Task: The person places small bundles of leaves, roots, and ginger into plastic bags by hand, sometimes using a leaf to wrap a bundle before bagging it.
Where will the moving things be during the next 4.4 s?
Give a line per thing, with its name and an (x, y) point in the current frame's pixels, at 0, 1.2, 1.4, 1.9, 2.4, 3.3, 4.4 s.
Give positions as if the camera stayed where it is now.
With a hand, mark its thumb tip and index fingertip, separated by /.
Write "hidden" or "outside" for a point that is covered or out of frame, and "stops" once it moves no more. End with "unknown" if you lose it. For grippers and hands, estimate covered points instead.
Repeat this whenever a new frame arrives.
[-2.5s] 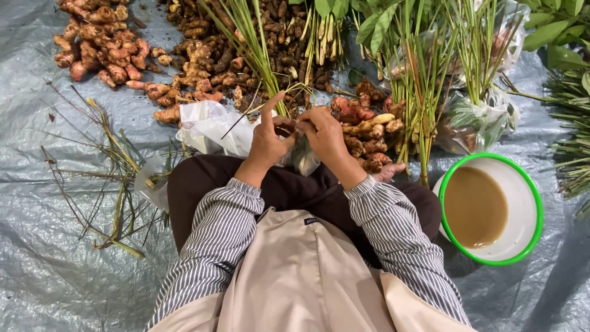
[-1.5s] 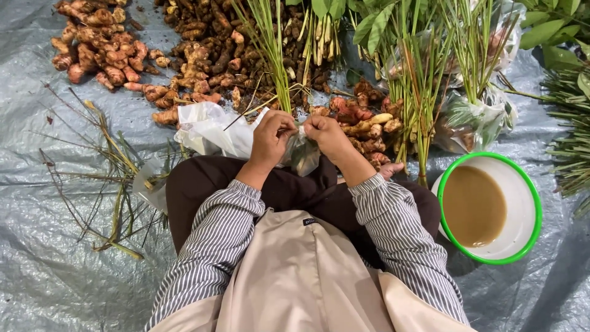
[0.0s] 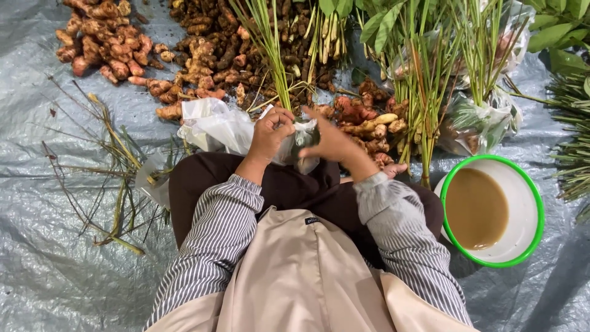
filled plastic bag of herbs with lemongrass: (300, 144) (319, 119) (378, 85) outside (522, 87) (492, 95) (492, 95)
left hand: (295, 130)/(292, 131) (284, 117)/(291, 88) (281, 108)/(284, 89) (299, 123)/(299, 99) (302, 126)/(302, 103) (279, 109)/(277, 96) (248, 99)/(235, 86)
right hand: (295, 154)/(302, 106) (325, 126)/(327, 113) (385, 98)/(391, 85) (570, 100)/outside (550, 93)/(553, 96) (509, 82)/(545, 52) (267, 134)/(268, 132)

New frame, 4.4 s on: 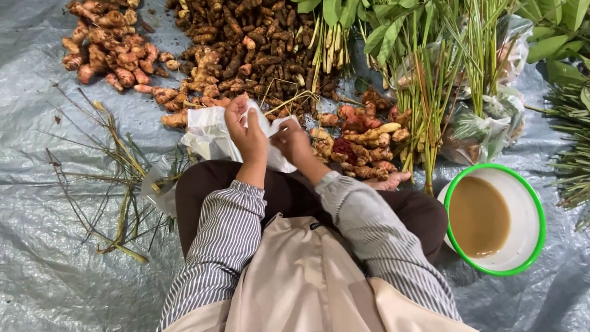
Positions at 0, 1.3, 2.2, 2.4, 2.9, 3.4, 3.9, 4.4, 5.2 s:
thin clear plastic bag: (258, 127) (248, 134) (232, 86) (246, 81) (295, 104) (300, 113) (267, 110) (289, 121) (313, 111)
left hand: (256, 107)/(244, 95) (196, 109)/(196, 97) (193, 99)/(199, 84) (216, 104)/(225, 89) (241, 105)/(249, 95) (310, 131)/(308, 135) (280, 112)/(274, 119) (292, 118)/(286, 119) (275, 122)/(273, 124)
right hand: (273, 142)/(274, 139) (316, 131)/(317, 130) (281, 160)/(280, 148) (288, 138)/(285, 114) (336, 107)/(342, 105) (303, 138)/(298, 115) (291, 143)/(298, 123) (328, 110)/(331, 111) (351, 101)/(354, 99)

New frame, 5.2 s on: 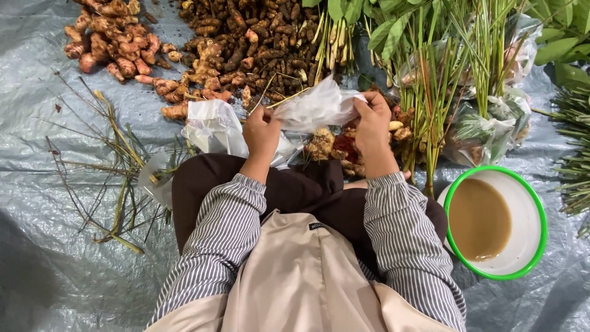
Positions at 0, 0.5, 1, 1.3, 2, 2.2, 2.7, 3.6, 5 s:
thin clear plastic bag: (315, 107) (312, 121) (318, 121) (314, 132) (293, 101) (289, 98) (299, 107) (300, 115) (309, 154)
pale yellow ginger root: (394, 127) (394, 127) (394, 127) (394, 127) (394, 127) (387, 127) (373, 127) (347, 91) (299, 134)
left hand: (277, 117)/(274, 120) (296, 117)/(290, 120) (296, 137)/(306, 125) (290, 134)/(296, 124) (281, 108)/(275, 93) (282, 110)/(276, 94) (290, 116)/(285, 96) (294, 111)/(290, 96) (301, 118)/(302, 135)
right hand: (355, 98)/(357, 96) (326, 110)/(329, 106) (311, 150)/(312, 124) (310, 143)/(310, 123) (374, 119)/(379, 112) (368, 130)/(374, 125) (373, 121)/(376, 118) (359, 93)/(358, 86) (305, 126)/(311, 135)

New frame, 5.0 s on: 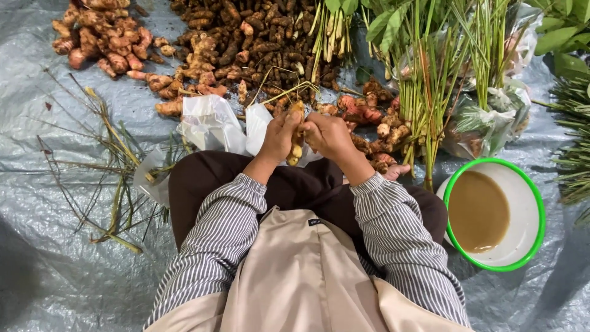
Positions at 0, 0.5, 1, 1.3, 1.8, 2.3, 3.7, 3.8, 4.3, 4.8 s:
thin clear plastic bag: (307, 150) (308, 122) (307, 128) (295, 116) (309, 81) (319, 110) (314, 131) (312, 129) (312, 130) (307, 128)
pale yellow ginger root: (297, 132) (282, 121) (291, 122) (309, 111) (318, 115) (313, 117) (296, 133) (295, 131) (296, 132) hidden
knobby brown ginger root: (391, 138) (391, 138) (391, 138) (391, 138) (391, 138) (391, 138) (381, 143) (377, 131) (364, 79) (305, 136)
left hand: (299, 114)/(300, 131) (271, 98)/(285, 106) (298, 109)/(293, 102) (292, 108)/(300, 101) (297, 115)/(314, 111) (292, 117)/(301, 105) (287, 113)/(294, 104) (288, 112)/(294, 104) (289, 108)/(296, 96) (299, 115)/(302, 120)
right hand: (303, 122)/(309, 131) (381, 89)/(360, 101) (304, 124)/(310, 102) (304, 122)/(308, 104) (307, 116)/(325, 106) (309, 126)/(317, 108) (376, 130)/(395, 125) (381, 121)/(399, 120) (372, 82)/(364, 89) (312, 122)/(306, 111)

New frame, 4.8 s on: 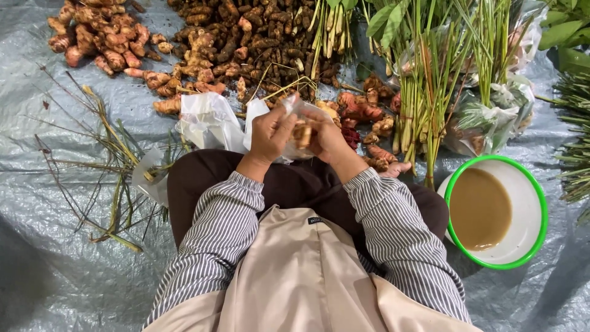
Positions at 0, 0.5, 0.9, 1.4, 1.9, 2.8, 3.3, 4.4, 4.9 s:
thin clear plastic bag: (304, 127) (286, 126) (259, 113) (287, 127) (287, 127) (277, 132) (285, 136) (285, 126) (285, 128)
knobby brown ginger root: (302, 135) (288, 122) hidden hidden hidden hidden hidden hidden hidden
small orange-brown turmeric root: hidden hidden hidden hidden hidden (314, 93) (320, 67) hidden hidden
left hand: (296, 114)/(299, 119) (263, 100)/(272, 92) (237, 93)/(240, 85) (260, 97)/(269, 79) (270, 140)/(273, 140) (274, 148)/(268, 152) (283, 113)/(283, 123) (279, 107)/(279, 109) (266, 98)/(273, 88)
right hand: (309, 121)/(303, 110) (305, 126)/(298, 112) (325, 128)/(331, 105) (361, 113)/(366, 89) (323, 97)/(324, 78) (294, 106)/(297, 94) (329, 70)/(324, 76) (354, 79)/(363, 70) (305, 123)/(303, 114)

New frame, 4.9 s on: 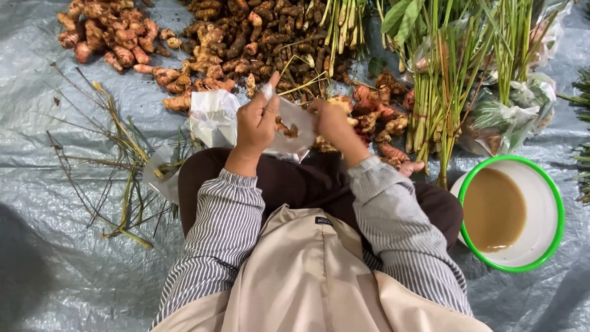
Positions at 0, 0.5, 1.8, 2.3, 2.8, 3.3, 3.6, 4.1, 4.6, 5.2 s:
thin clear plastic bag: (292, 126) (319, 109) (326, 110) (326, 108) (325, 109) (325, 109) (325, 111) (305, 131) (297, 134) (316, 131)
tied bundle of lemongrass stalks: (451, 104) (451, 104) (451, 104) (445, 99) (459, 83) (497, 78) (455, 67) (291, 58) (247, 75) (242, 75)
left hand: (275, 97)/(282, 86) (289, 104)/(296, 87) (299, 109)/(299, 113) (299, 108)/(299, 119) (298, 108)/(300, 115) (294, 111)/(299, 87) (294, 112)/(290, 117) (296, 109)/(292, 124) (297, 109)/(291, 109) (284, 100)/(269, 131)
right hand: (313, 121)/(310, 112) (368, 90)/(363, 87) (438, 108)/(461, 130) (434, 134)/(452, 145) (448, 87)/(457, 93) (516, 77)/(507, 68) (436, 68)/(426, 61) (297, 99)/(311, 95) (298, 126)/(301, 120) (359, 62)/(357, 52)

